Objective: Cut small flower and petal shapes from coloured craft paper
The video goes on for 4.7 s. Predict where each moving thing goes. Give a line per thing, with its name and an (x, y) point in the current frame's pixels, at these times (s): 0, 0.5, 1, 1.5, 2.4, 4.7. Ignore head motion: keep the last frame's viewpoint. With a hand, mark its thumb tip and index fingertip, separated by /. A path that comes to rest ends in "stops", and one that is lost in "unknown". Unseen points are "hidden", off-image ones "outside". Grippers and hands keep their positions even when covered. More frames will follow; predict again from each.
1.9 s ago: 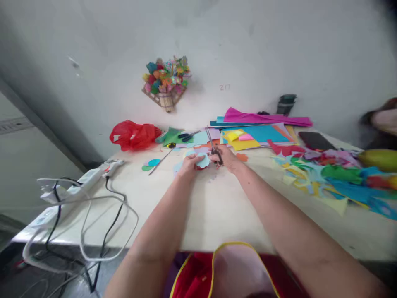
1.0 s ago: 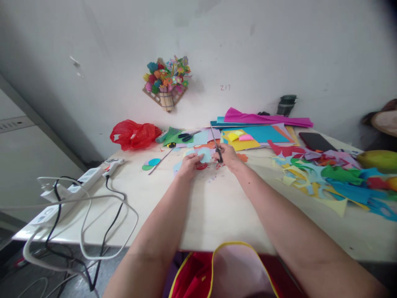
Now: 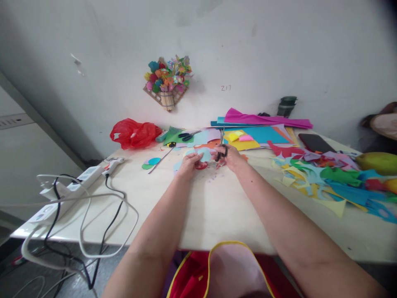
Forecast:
left hand: (204, 153)/(199, 158) (205, 154)/(200, 157) (202, 151)/(200, 154) (205, 154)/(200, 156) (207, 156)/(200, 158) (167, 152)/(168, 150)
right hand: (211, 145)/(218, 146) (211, 147)/(217, 148) (208, 152)/(213, 148) (211, 151)/(217, 148) (210, 153)/(214, 148) (211, 156)/(215, 153)

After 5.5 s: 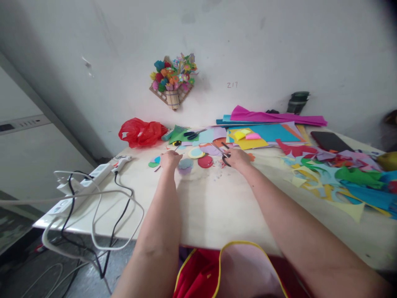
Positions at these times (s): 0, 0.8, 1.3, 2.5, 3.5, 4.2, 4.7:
left hand: (181, 156)/(179, 158) (181, 162)/(179, 162) (185, 154)/(180, 155) (189, 156)/(186, 149) unknown
right hand: (221, 160)/(224, 154) (227, 159)/(229, 158) (227, 160)/(229, 159) (227, 161)/(228, 161) (229, 160)/(228, 157) stops

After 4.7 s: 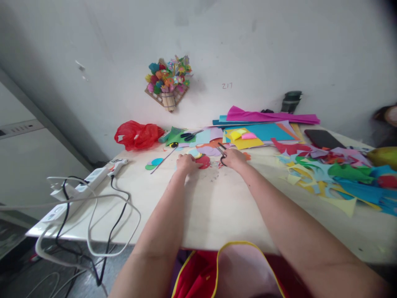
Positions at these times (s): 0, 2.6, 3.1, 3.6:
black-handled scissors: (223, 156) hidden hidden (226, 164)
left hand: (201, 165)/(195, 163) (182, 150)/(183, 147) (178, 157)/(179, 152) (181, 156)/(184, 154)
right hand: (224, 158)/(223, 156) (218, 161)/(218, 159) (213, 161)/(214, 159) (188, 184)/(185, 176)

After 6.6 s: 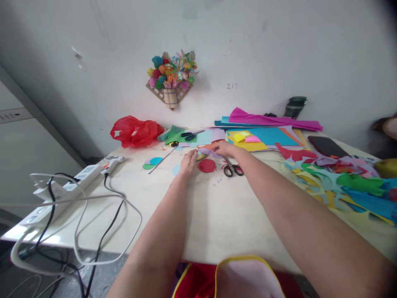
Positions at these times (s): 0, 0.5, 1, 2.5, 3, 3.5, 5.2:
yellow and pale blue paper circle stack: (200, 156) (200, 156) (200, 156) (200, 156) (198, 156) (196, 156) (198, 149)
lilac paper circle: (205, 151) (208, 151) (208, 149) (207, 166) stops
pair of lilac paper circles: hidden hidden hidden (204, 152) (203, 152) (204, 152) (214, 144)
right hand: (215, 154)/(210, 153) (220, 155)/(215, 155) (214, 148)/(212, 148) (206, 158)/(203, 152) (208, 159)/(198, 152) (208, 157)/(204, 153) (210, 139)/(209, 141)

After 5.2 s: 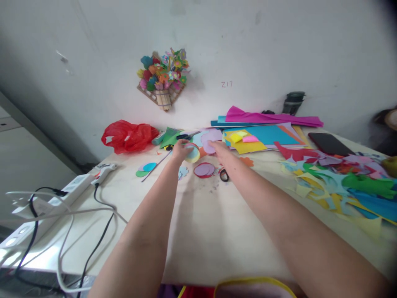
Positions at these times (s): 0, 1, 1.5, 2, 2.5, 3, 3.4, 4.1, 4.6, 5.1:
yellow and pale blue paper circle stack: (192, 153) (200, 160) (205, 163) (204, 167) (204, 167) (204, 167) (204, 167) hidden hidden hidden
pair of lilac paper circles: (210, 147) (219, 153) (219, 153) (218, 155) (211, 156) (204, 153) (205, 158) (210, 157) stops
right hand: (206, 141)/(205, 143) (222, 148)/(221, 151) (221, 149)/(222, 151) (220, 147)/(219, 154) (213, 153)/(216, 157) (213, 157)/(215, 157) (214, 151)/(215, 156) (229, 154)/(232, 156) (247, 163)/(250, 159) (245, 164)/(247, 158)

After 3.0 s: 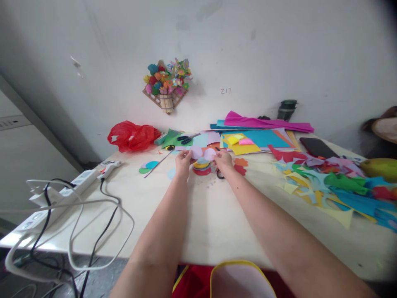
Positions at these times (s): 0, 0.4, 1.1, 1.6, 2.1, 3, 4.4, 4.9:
pair of lilac paper circles: (203, 153) (204, 157) (208, 157) (209, 158) (209, 158) hidden hidden hidden
orange paper piece: (212, 146) (212, 146) (212, 146) (212, 146) (212, 146) (211, 154) stops
left hand: (195, 148)/(190, 153) (203, 153)/(196, 156) (212, 156)/(206, 157) (213, 156)/(209, 158) (213, 156)/(209, 157) (211, 157)/(210, 157) (209, 150)/(212, 157) (207, 147)/(214, 156)
right hand: (211, 157)/(213, 157) (212, 151)/(213, 156) (226, 154)/(228, 157) (243, 163)/(245, 160) (241, 164)/(243, 159) (210, 155)/(217, 156) stops

